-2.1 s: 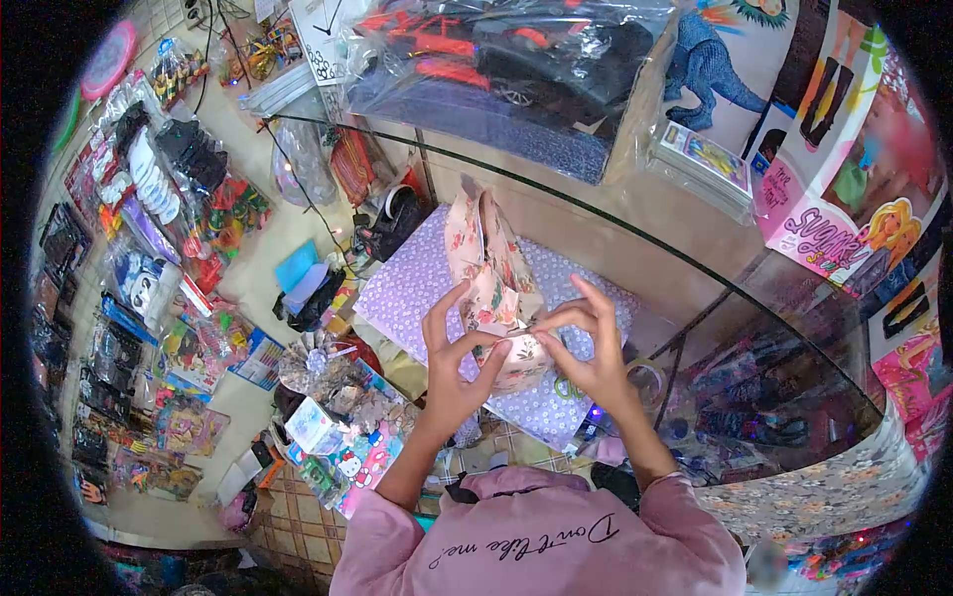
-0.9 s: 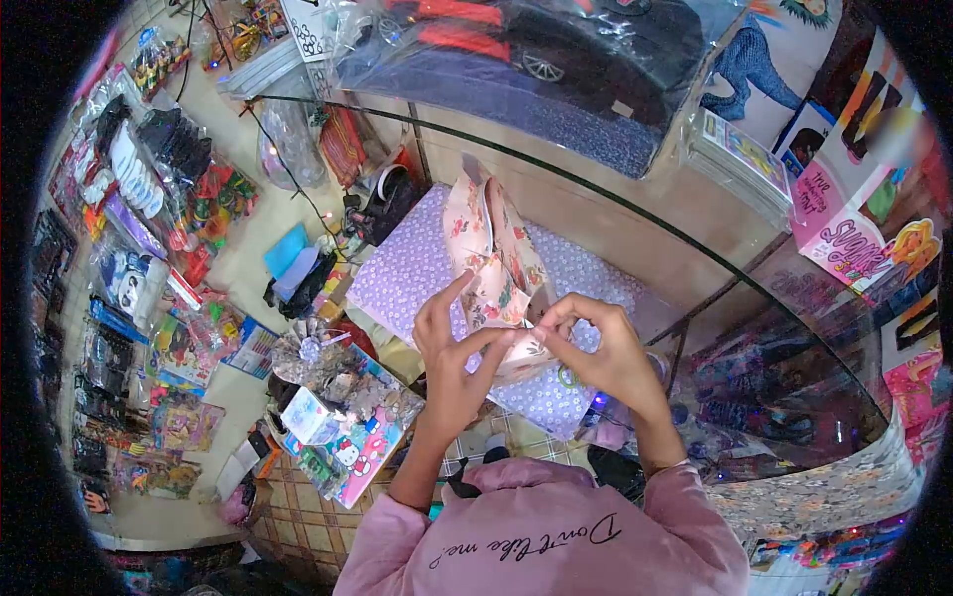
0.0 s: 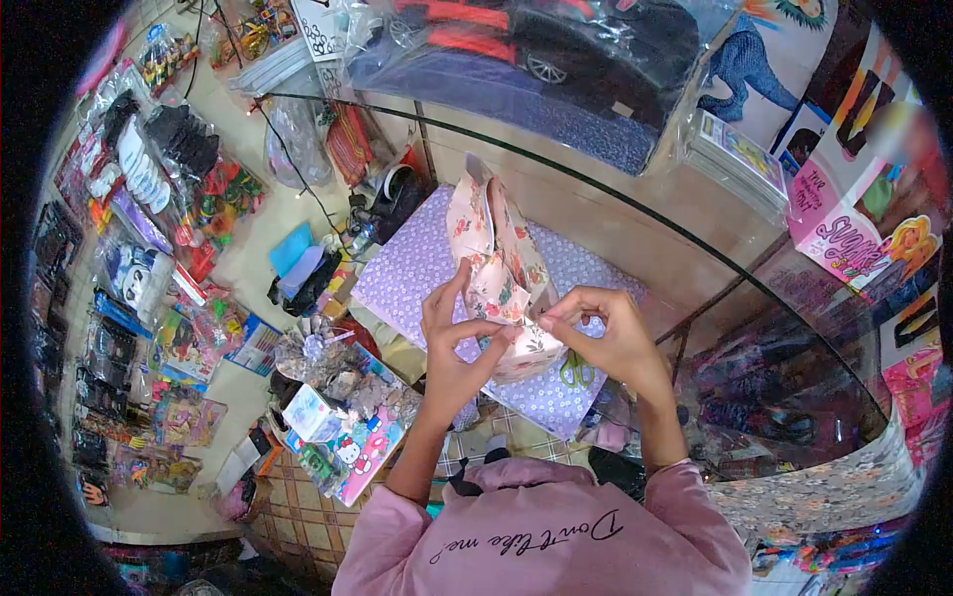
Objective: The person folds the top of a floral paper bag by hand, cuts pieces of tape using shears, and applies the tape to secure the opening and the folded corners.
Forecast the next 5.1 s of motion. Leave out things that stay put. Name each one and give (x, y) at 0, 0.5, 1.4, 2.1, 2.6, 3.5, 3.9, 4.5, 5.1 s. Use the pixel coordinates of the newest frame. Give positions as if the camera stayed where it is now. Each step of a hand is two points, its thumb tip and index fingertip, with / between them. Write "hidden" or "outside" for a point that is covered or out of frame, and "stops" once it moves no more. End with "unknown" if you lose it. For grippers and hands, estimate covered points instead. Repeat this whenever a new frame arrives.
roll of clear tape: (655, 368) (655, 368) hidden hidden hidden (656, 379) (648, 375) (637, 389) (630, 405)
left hand: (509, 339)/(506, 328) (505, 340)/(499, 334) (494, 343)/(482, 351) (492, 346)/(478, 357) (492, 338)/(454, 338) (496, 355)/(513, 329) (530, 417)/(525, 381) (596, 399)/(603, 375) (603, 417)/(602, 408)
right hand: (545, 326)/(547, 323) (540, 340)/(551, 332) (539, 335)/(546, 329) (533, 335)/(553, 319) (535, 327)/(562, 306) (647, 371)/(656, 365) (634, 403)/(641, 387) (626, 428)/(627, 412) (625, 438)/(630, 423)

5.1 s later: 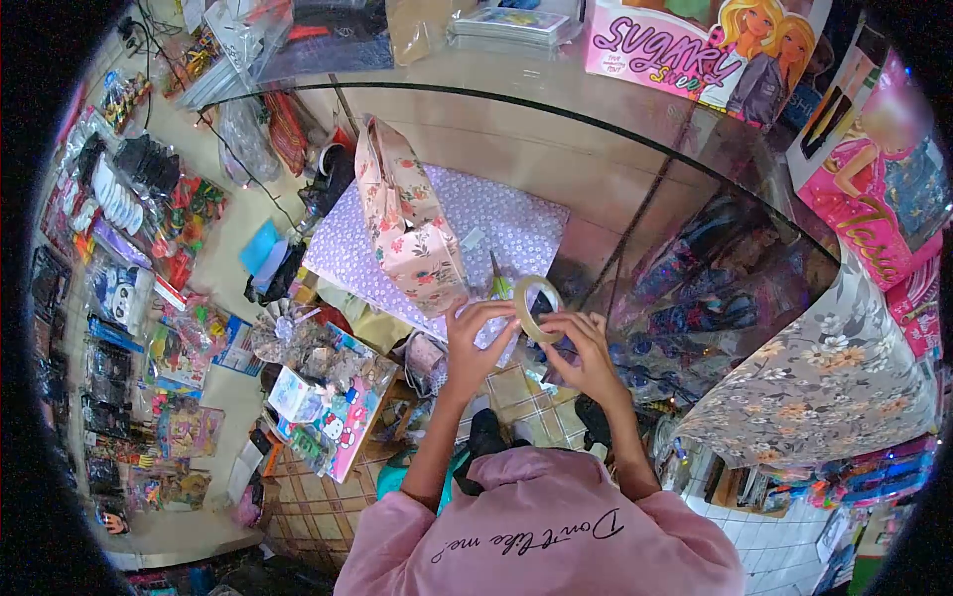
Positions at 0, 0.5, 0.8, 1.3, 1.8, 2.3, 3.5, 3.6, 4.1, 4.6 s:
roll of clear tape: (539, 308) (568, 303) stops
green-handled scissors: (499, 282) (499, 282) (499, 282) (499, 282) (501, 288) (552, 365) (554, 370) (551, 373) (560, 290) hidden
left hand: (517, 325)/(513, 316) (518, 327)/(515, 323) (507, 326)/(504, 323) (505, 340)/(502, 336) (520, 358)/(517, 345) (508, 352)/(509, 343) (496, 339)/(495, 330) (504, 341)/(497, 324) (489, 344)/(491, 332) (458, 332)/(467, 326)
right hand: (544, 346)/(544, 328) (551, 323)/(561, 312) (558, 335)/(566, 319) (560, 304)/(568, 292) (509, 303)/(507, 285) (549, 375)/(543, 369) (551, 379)/(545, 370) (550, 385)/(543, 373) (561, 304)/(568, 271) (490, 309)/(481, 295)

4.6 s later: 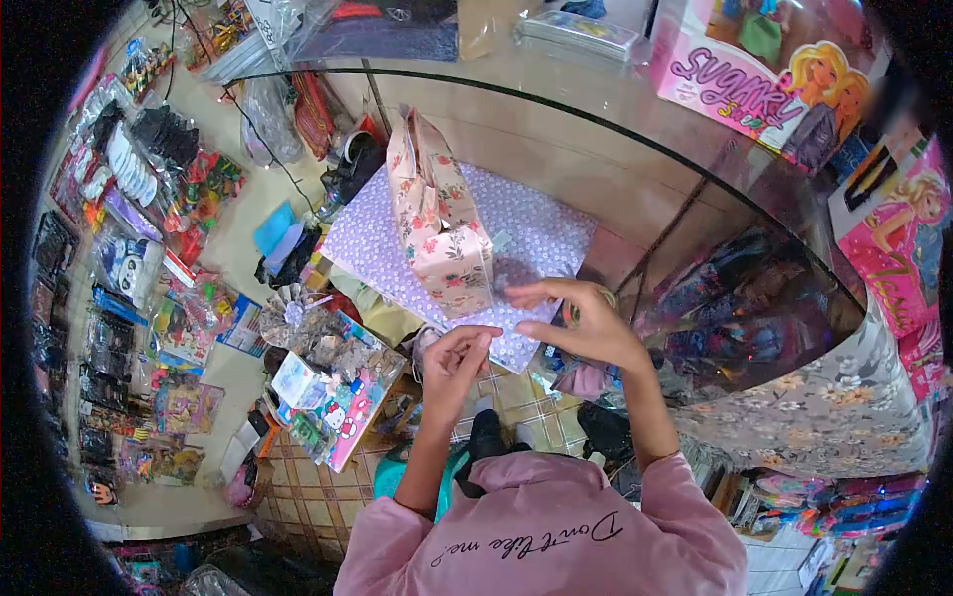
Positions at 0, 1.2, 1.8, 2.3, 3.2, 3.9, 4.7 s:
left hand: (487, 339)/(496, 333) (442, 273)/(437, 256) (454, 265)/(449, 240) (463, 265)/(455, 242) (466, 265)/(466, 232) (416, 280)/(422, 273) (425, 263)/(429, 241)
right hand: (525, 319)/(515, 304) (476, 228)/(476, 226) (474, 227)/(476, 224) (480, 231)/(490, 208) (482, 235)/(499, 222) (433, 245)/(455, 225) (445, 238)/(450, 223)

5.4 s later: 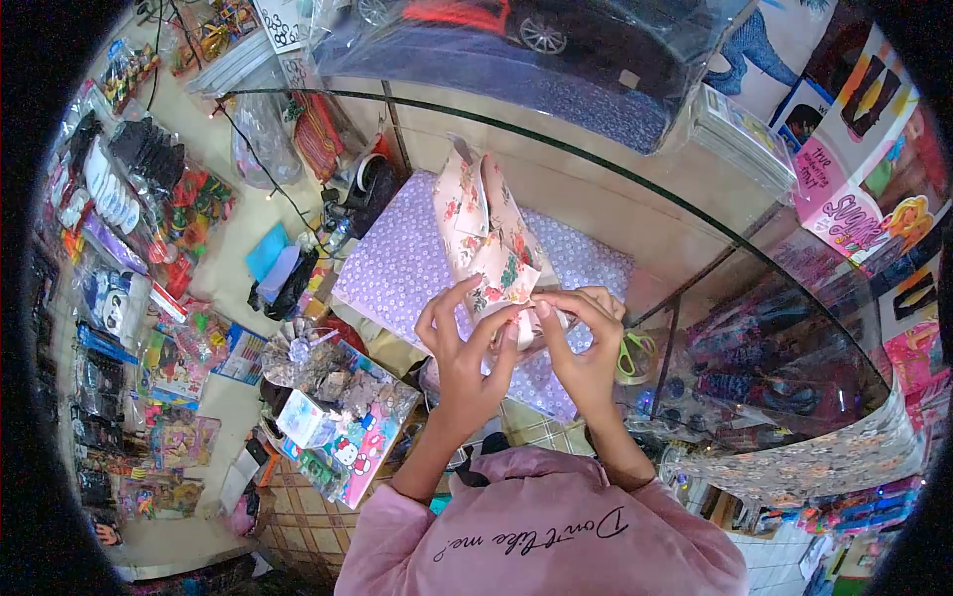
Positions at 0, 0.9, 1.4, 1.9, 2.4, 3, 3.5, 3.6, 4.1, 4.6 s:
pink floral paper bag: (490, 247) (484, 268) stops
roll of clear tape: (631, 358) (631, 358) (631, 358) (631, 358) (641, 362) (643, 378) stops
green-handled scissors: (628, 349) (628, 349) (628, 346) (638, 347) (640, 383) (648, 434) (615, 443) (616, 441) (619, 436) (613, 447)
left hand: (509, 335)/(514, 310) (605, 407)/(593, 397) (606, 393)/(597, 392) (602, 396)/(598, 393) (598, 404)/(594, 401) (595, 423)/(590, 421) (591, 423)/(584, 424) (589, 421)/(581, 423) (585, 420)/(578, 421) (577, 413)/(576, 413)
right hand: (541, 313)/(539, 300) (642, 391)/(644, 376) (637, 360)/(643, 334) (636, 369)/(646, 339) (631, 388)/(640, 372) (632, 447)/(641, 408) (609, 456)/(597, 440) (610, 456)/(596, 440) (613, 449)/(601, 440) (603, 460)/(599, 451)

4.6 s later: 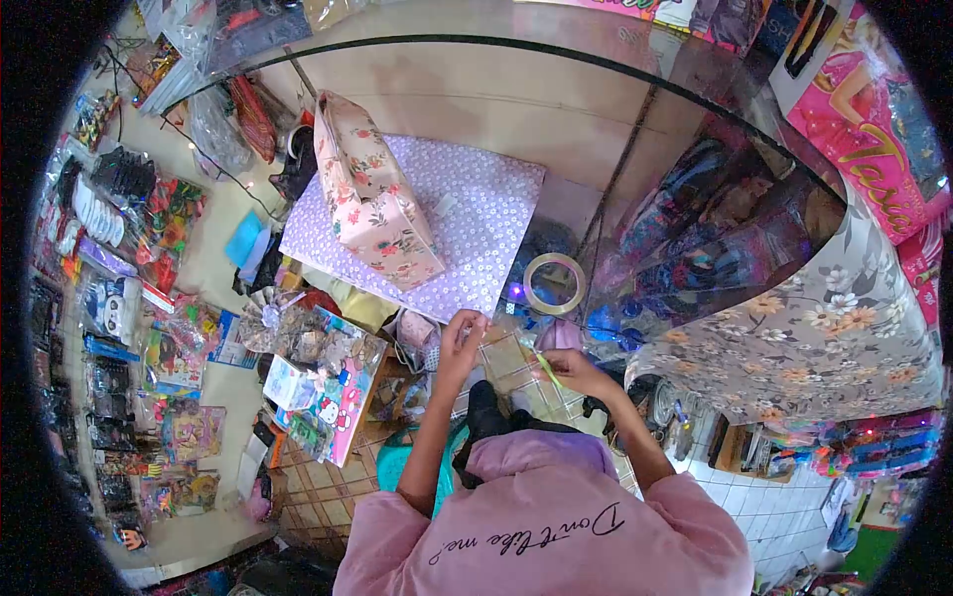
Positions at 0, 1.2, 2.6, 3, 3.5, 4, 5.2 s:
pink floral paper bag: (374, 194) (374, 194) (392, 180) (393, 180) (393, 180) (396, 181) (390, 172)
green-handled scissors: (542, 362) hidden (516, 265) stops
left hand: (483, 321)/(485, 322) (401, 294)/(406, 285) (355, 197)/(319, 136) (356, 196)/(315, 135) (360, 195)/(319, 134) (364, 196)/(323, 135) (374, 241)/(368, 202)
right hand: (533, 378)/(533, 370) (421, 272)/(409, 246) (366, 219)/(369, 195) (368, 213)/(373, 195) (374, 212)/(375, 196) (380, 206)/(382, 191) (381, 206)/(388, 160)

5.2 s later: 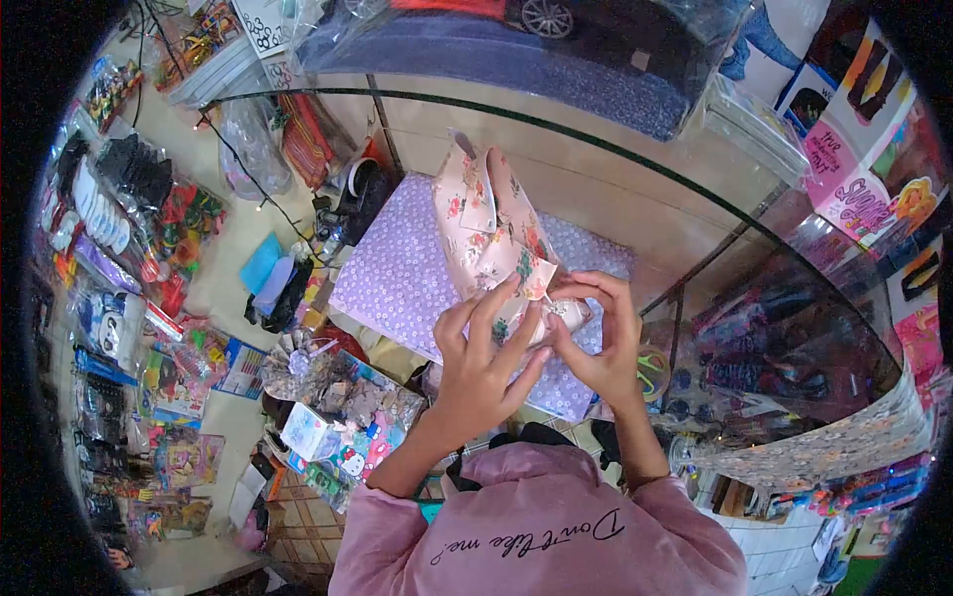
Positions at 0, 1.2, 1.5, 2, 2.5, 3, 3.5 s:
left hand: (535, 355)/(537, 311) (520, 348)/(523, 318) (521, 336)/(519, 314) (520, 329)/(519, 315) (519, 328)/(515, 313) (520, 321)/(514, 309) (533, 319)/(523, 318)
right hand: (552, 318)/(577, 272) (542, 323)/(542, 305) (544, 313)/(555, 280) (531, 298)/(555, 264) (550, 296)/(561, 283) (540, 321)/(545, 305) (534, 311)/(539, 295)

